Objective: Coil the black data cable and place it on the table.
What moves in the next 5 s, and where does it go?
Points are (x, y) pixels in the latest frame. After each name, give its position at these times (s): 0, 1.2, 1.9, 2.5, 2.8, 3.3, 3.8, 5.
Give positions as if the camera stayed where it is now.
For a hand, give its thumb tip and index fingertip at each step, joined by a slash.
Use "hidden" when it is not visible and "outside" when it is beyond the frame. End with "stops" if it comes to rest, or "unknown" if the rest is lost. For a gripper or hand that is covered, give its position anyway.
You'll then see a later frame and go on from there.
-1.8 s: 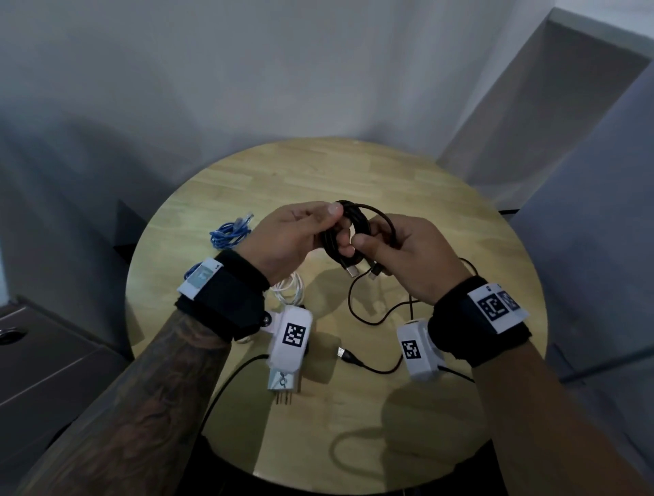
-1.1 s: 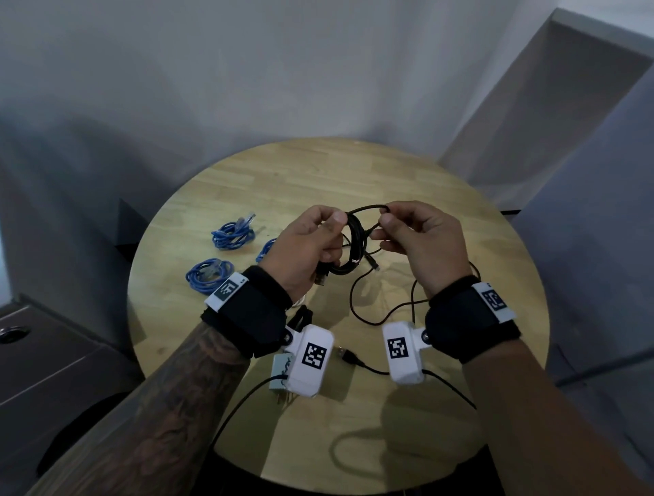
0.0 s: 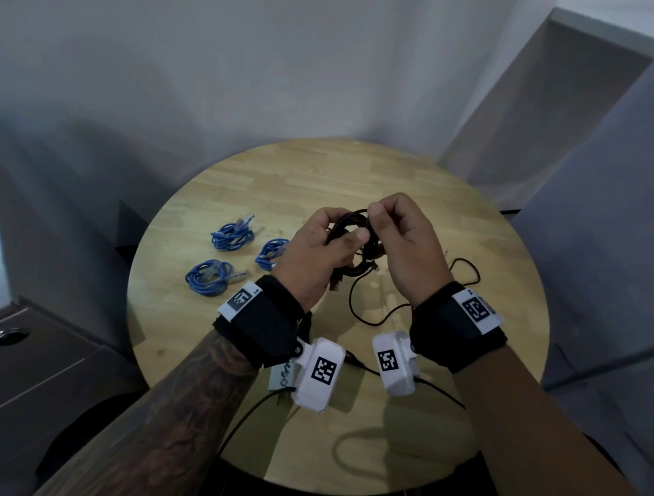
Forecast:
thick black data cable: (356, 243) (388, 277) (349, 251) (339, 253) (335, 252) (313, 269) (326, 291) (326, 291)
thin black data cable: (380, 320) (380, 320) (380, 320) (380, 320) (380, 320) (354, 286) (388, 302) (337, 274)
left hand: (362, 232)/(353, 220) (379, 258)/(385, 260) (347, 236)/(356, 227) (347, 230)/(352, 224) (332, 227)/(336, 221) (316, 242)/(317, 238) (331, 239)/(326, 241) (325, 222)/(334, 215)
right hand: (373, 205)/(373, 224) (423, 186)/(407, 194) (364, 221)/(348, 241) (344, 257)/(344, 253) (362, 228)/(366, 235) (345, 360)/(366, 348) (403, 258)/(400, 267) (348, 279)/(334, 273)

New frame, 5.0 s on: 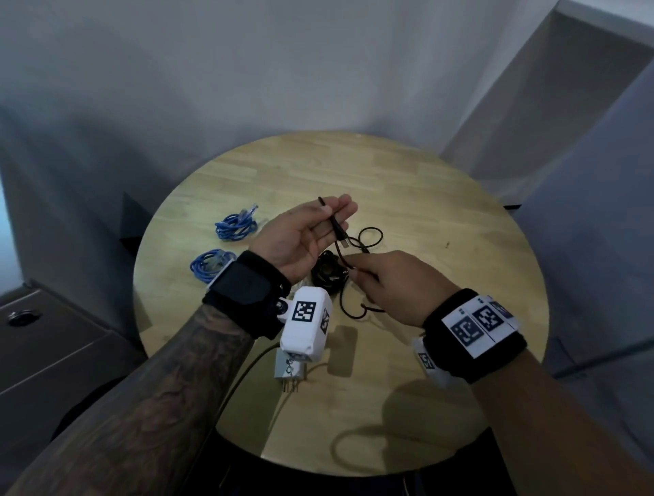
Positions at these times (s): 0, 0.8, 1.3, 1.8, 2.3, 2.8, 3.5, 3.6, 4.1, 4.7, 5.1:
thin black data cable: (342, 256) (383, 269) (368, 224) (346, 247) (396, 244) (381, 219) (383, 250) (390, 229) (379, 213) (371, 225) (381, 218)
left hand: (329, 211)/(337, 204) (375, 240)/(370, 262) (309, 184)/(304, 193) (315, 195)/(327, 197) (376, 234)/(373, 260) (316, 192)/(324, 186) (377, 238)/(363, 255) (362, 215)/(352, 242) (328, 195)/(326, 223) (351, 201)/(361, 207) (363, 205)/(366, 225)
right hand: (351, 268)/(337, 262) (414, 242)/(389, 219) (378, 245)/(366, 242) (360, 255)/(358, 261) (409, 213)/(403, 213) (391, 252)/(391, 257) (392, 231)/(386, 227) (410, 223)/(399, 215) (411, 216)/(412, 219) (379, 239)/(358, 223) (402, 208)/(393, 201)

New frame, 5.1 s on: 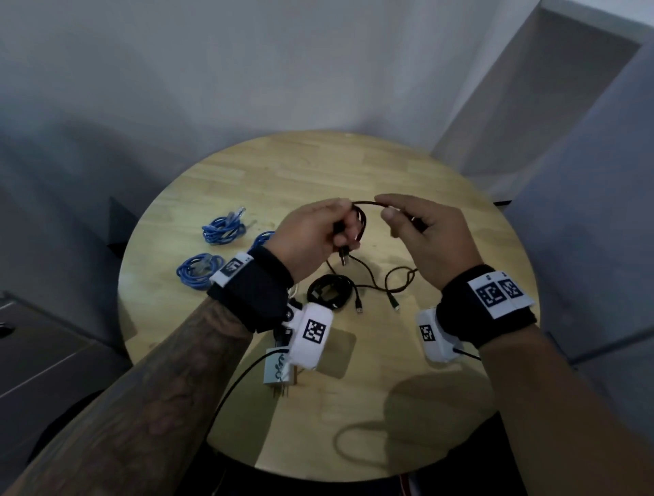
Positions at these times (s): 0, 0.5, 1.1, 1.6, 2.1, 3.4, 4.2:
thin black data cable: (359, 220) (314, 199) (371, 238) (311, 217) (360, 243) (302, 210) (342, 247)
left hand: (349, 205)/(352, 225) (283, 171)/(295, 165) (361, 224)/(370, 250) (299, 194)/(314, 195) (345, 224)/(356, 236) (286, 191)/(298, 187) (339, 212)/(334, 246)
right hand: (388, 208)/(379, 200) (366, 243)/(357, 246) (393, 205)/(383, 196) (339, 261)/(346, 277) (375, 229)/(356, 224) (330, 271)/(331, 285) (374, 222)/(378, 228)

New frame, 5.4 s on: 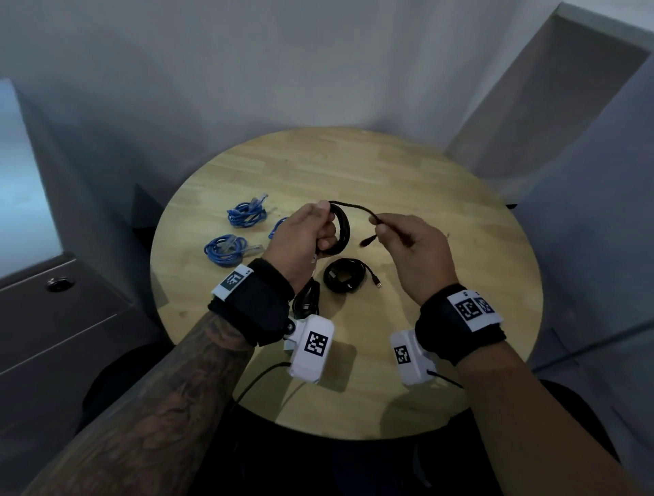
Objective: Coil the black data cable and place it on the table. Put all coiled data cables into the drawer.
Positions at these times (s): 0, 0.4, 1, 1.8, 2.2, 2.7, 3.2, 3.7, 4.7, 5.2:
thin black data cable: (337, 227) (355, 241) (364, 252) (376, 275) (354, 238) (358, 241) (342, 235) (340, 244) stops
grey cabinet top drawer: (46, 312) (46, 312) (46, 312) (46, 312) (46, 312) (46, 312) (46, 312) (46, 312) outside outside
left hand: (324, 205)/(329, 218) (348, 217)/(350, 234) (360, 230)/(361, 245) (372, 255)/(379, 265) (343, 223)/(354, 220) (349, 229)/(358, 224) (338, 215)/(351, 213) (330, 226)/(330, 228) outside outside
right hand: (380, 227)/(372, 218) (387, 224)/(380, 219) (370, 217)/(369, 230) (428, 193)/(411, 205) (387, 231)/(379, 227) (355, 251)/(352, 256) (362, 257)/(359, 256) (350, 292)/(355, 292) (256, 486)/(254, 439) (365, 431)/(395, 346)

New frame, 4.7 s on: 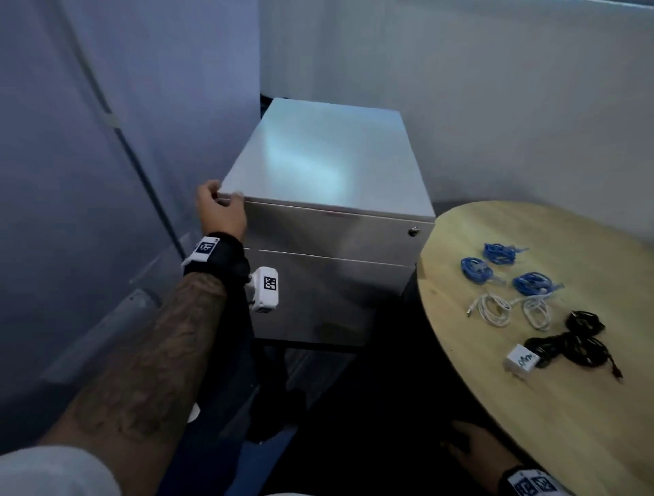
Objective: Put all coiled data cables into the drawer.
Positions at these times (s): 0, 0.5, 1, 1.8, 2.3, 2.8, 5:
grey cabinet top drawer: (332, 235) (331, 237) (339, 252) (291, 381) stops
coiled blue network cable: (477, 270) (477, 270) (477, 270) (477, 270) (477, 270) hidden (386, 265)
coiled white data cable: (494, 309) (494, 309) (494, 309) (494, 309) (494, 309) (496, 280) (398, 264)
left hand: (239, 193)/(222, 183) (240, 196)/(237, 207) (235, 204)/(227, 222) (443, 260)/(416, 264) (520, 266)/(495, 267) (498, 267)/(487, 263) (387, 251)/(389, 247)
right hand: (437, 440)/(438, 411) (543, 489)/(596, 451) (438, 430)/(502, 409) (463, 432)/(469, 429) (472, 441)/(471, 434) (460, 440)/(459, 436) unknown

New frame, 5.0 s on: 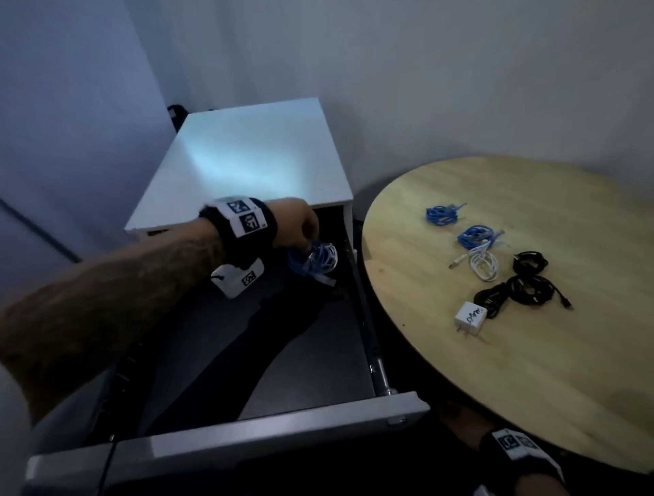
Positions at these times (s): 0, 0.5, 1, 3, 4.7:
coiled blue network cable: (309, 261) (326, 292) stops
coiled white data cable: (482, 263) (482, 263) (482, 263) (468, 233) hidden
coiled blue network cable: (442, 214) (442, 214) (442, 214) hidden (453, 198)
left hand: (310, 246)/(313, 241) (446, 241)/(435, 239) (496, 304)/(483, 291) (460, 225)/(459, 227) (451, 205)/(449, 188)

